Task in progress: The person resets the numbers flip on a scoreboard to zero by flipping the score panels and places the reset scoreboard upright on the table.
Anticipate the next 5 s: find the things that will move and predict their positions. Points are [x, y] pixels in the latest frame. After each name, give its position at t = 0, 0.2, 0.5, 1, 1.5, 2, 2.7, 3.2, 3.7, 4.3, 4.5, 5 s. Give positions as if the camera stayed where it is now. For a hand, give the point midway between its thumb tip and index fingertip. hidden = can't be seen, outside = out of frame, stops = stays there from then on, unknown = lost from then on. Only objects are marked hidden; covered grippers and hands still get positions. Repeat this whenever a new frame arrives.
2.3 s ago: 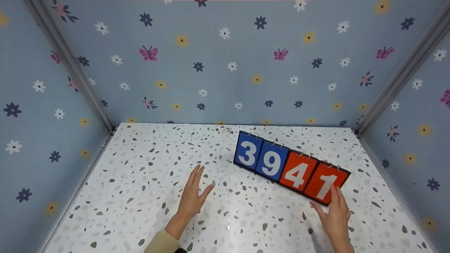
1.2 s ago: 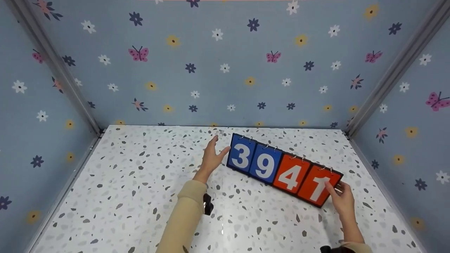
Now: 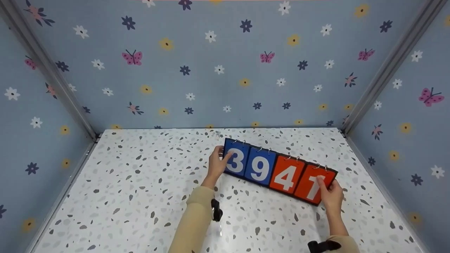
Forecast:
flip scoreboard: [277, 171] [272, 173] [265, 175] [252, 180] [243, 186] [239, 193] [237, 197] stops
red 1/0 number card: [315, 183] [311, 184] [304, 184] [293, 183] [286, 188] [282, 192] [281, 197] [282, 196] [281, 196] [280, 199] [282, 203] [291, 197]
red 4/3 number card: [287, 174] [283, 175] [276, 177] [265, 181] [256, 187] [253, 193] [251, 197] stops
left hand: [224, 146] [219, 149] [211, 153] [197, 164] [187, 175] [180, 184] [178, 187] stops
right hand: [315, 175] [311, 175] [304, 173] [292, 172] [284, 177] [281, 181] [280, 186] [288, 190] [282, 193] [281, 196] [286, 195] [297, 188]

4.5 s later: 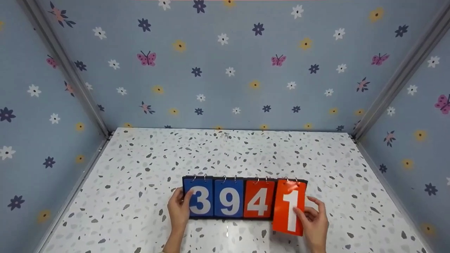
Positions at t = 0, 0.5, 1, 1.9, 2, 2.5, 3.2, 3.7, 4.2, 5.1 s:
red 1/0 number card: [290, 207] [299, 201] [307, 177] [289, 160] [289, 163] hidden hidden hidden hidden hidden
right hand: [294, 198] [306, 191] [306, 176] [294, 157] [293, 157] [302, 165] [281, 190] [268, 196] [262, 199] [269, 197]

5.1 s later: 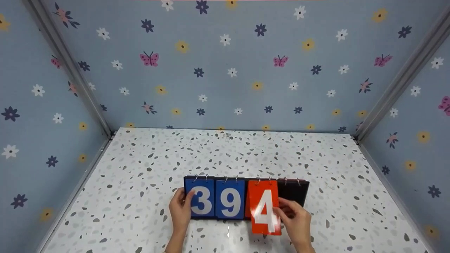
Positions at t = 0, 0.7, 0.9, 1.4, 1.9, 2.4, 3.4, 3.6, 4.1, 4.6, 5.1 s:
red 4/3 number card: [264, 207] [265, 201] [266, 194] [267, 163] [264, 155] [261, 161] hidden hidden hidden hidden hidden
right hand: [270, 198] [272, 194] [273, 187] [273, 165] [268, 154] [266, 156] [275, 180] [271, 187] [264, 198] [263, 201] [269, 200]

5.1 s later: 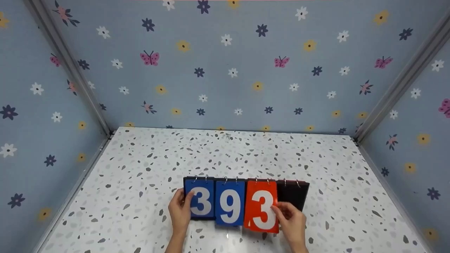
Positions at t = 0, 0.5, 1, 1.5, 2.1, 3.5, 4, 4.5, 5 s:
red 3/2 number card: [262, 207] [266, 209] [268, 203] [272, 173] [265, 156] hidden hidden hidden hidden
right hand: [269, 201] [272, 199] [275, 195] [277, 173] [269, 152] [273, 157] [278, 174] [271, 191] [267, 197]

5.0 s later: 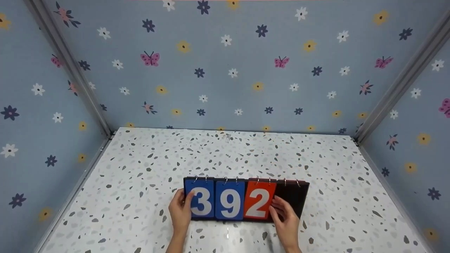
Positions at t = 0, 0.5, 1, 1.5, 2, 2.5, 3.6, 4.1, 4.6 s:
red 2/1 number card: [259, 200] [259, 203] [262, 207] [266, 209] [267, 202] [268, 181] [263, 157] [261, 160] [261, 176]
right hand: [267, 197] [263, 202] [267, 201] [270, 199] [274, 194] [275, 180] [264, 154] [264, 157] [267, 158]

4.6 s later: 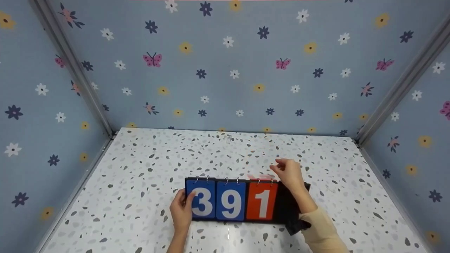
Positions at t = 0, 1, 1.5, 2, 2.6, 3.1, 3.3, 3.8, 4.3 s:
red 1/0 number card: [262, 202] [262, 202] [260, 201] [260, 205] [264, 209] [269, 199] [269, 188] [269, 161] [264, 158]
right hand: [268, 159] [275, 186] [269, 196] [267, 199] [272, 198] [276, 192] unknown

